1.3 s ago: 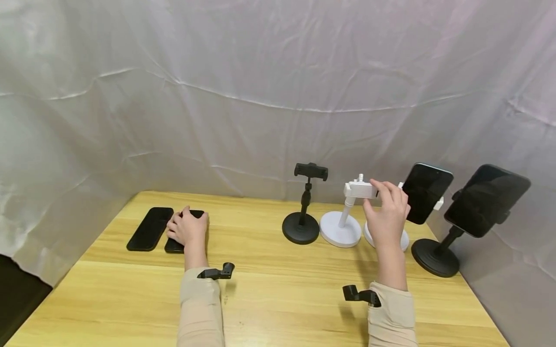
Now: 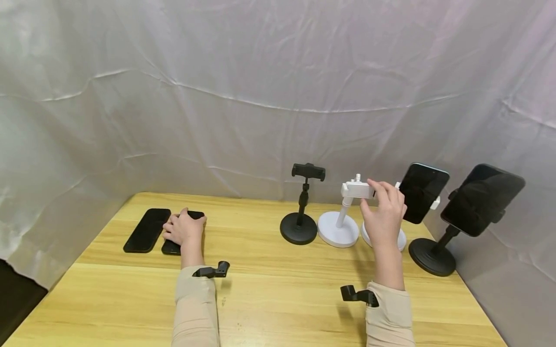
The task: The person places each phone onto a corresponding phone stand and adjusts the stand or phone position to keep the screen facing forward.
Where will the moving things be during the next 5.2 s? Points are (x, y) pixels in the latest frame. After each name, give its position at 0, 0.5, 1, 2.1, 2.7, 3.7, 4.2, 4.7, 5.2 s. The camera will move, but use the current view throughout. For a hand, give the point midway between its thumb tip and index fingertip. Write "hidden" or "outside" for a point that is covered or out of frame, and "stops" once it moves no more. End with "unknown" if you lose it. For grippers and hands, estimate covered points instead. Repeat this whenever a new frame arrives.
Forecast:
black smartphone: (183, 232) (183, 231) (186, 229) (199, 215) (202, 207) (215, 200) (227, 198) (244, 199) (261, 203)
left hand: (196, 212) (194, 206) (193, 201) (200, 189) (207, 180) (220, 172) (234, 171) (253, 173) (270, 177)

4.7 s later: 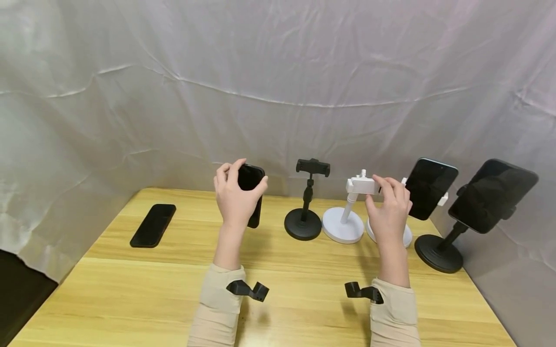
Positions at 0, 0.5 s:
black smartphone: (248, 196) (265, 199)
left hand: (257, 169) (275, 173)

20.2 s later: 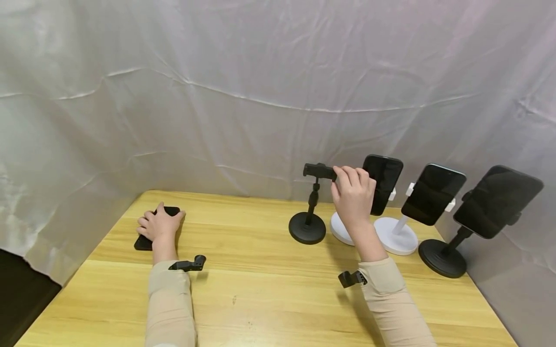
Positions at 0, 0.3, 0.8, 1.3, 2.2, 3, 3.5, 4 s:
black smartphone: (157, 228) (157, 228) (157, 228) (156, 226) (155, 225) (160, 220) (163, 211) (167, 205)
left hand: (173, 206) (172, 207) (171, 206) (167, 199) (156, 196) (156, 194) (163, 185) (168, 178)

